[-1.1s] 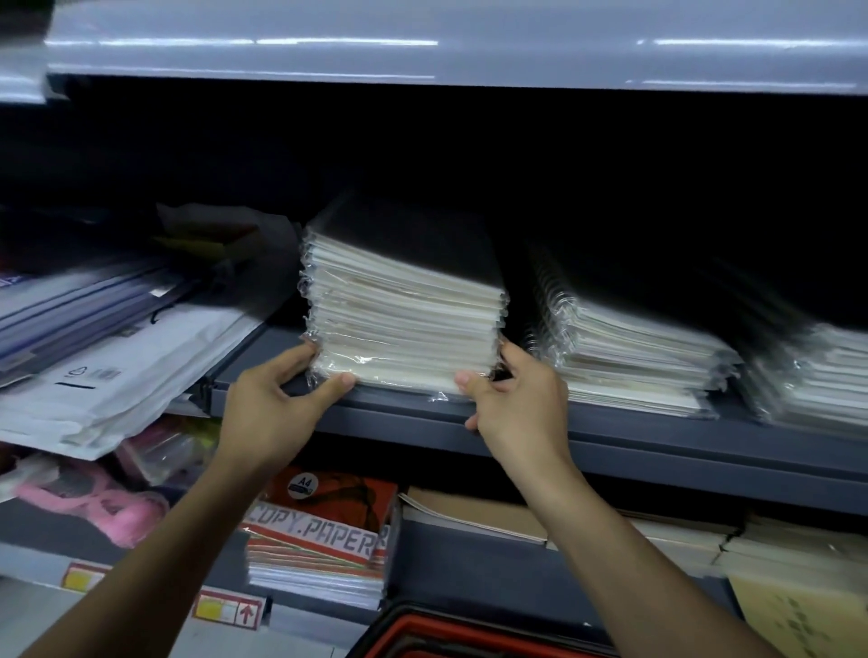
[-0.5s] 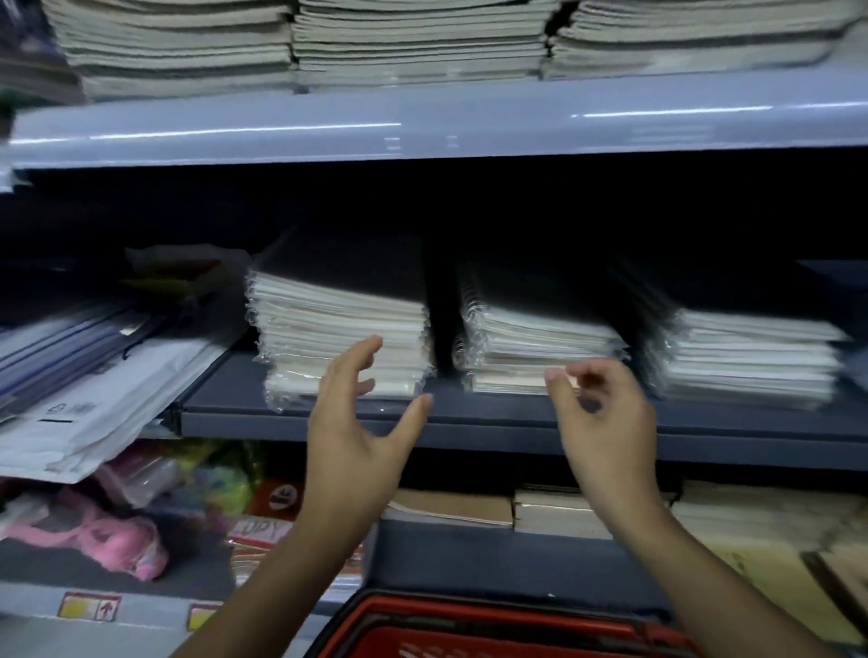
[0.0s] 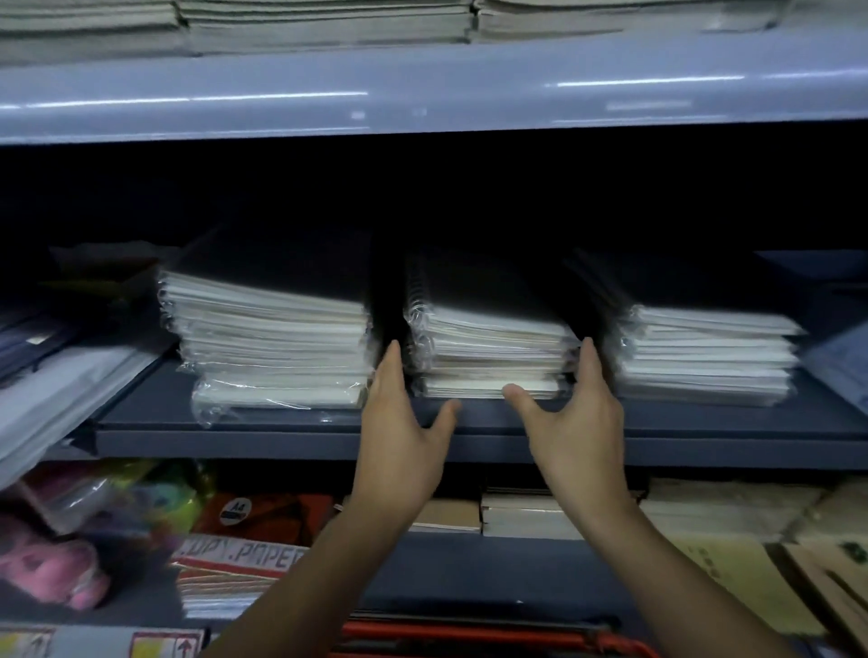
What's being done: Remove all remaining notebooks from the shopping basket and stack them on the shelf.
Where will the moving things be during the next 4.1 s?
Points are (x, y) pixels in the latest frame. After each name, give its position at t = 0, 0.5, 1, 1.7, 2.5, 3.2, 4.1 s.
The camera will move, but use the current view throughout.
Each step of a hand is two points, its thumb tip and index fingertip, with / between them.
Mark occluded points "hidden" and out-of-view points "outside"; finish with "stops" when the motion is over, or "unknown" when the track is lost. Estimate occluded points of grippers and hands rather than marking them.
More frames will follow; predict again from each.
stack of wrapped white notebooks: (692, 335) (692, 335) (692, 335) (648, 329) (635, 331) stops
left hand: (459, 398)/(397, 333) (446, 388)/(417, 362) (474, 378)/(444, 344) (708, 360)/(626, 291) (700, 381)/(631, 300) (687, 382)/(597, 304) (674, 386)/(616, 308)
right hand: (507, 383)/(586, 333) (518, 392)/(555, 356) (517, 387)/(563, 340) (779, 329)/(774, 310) (739, 389)/(747, 348) (734, 395)/(738, 338) (732, 407)/(733, 347)

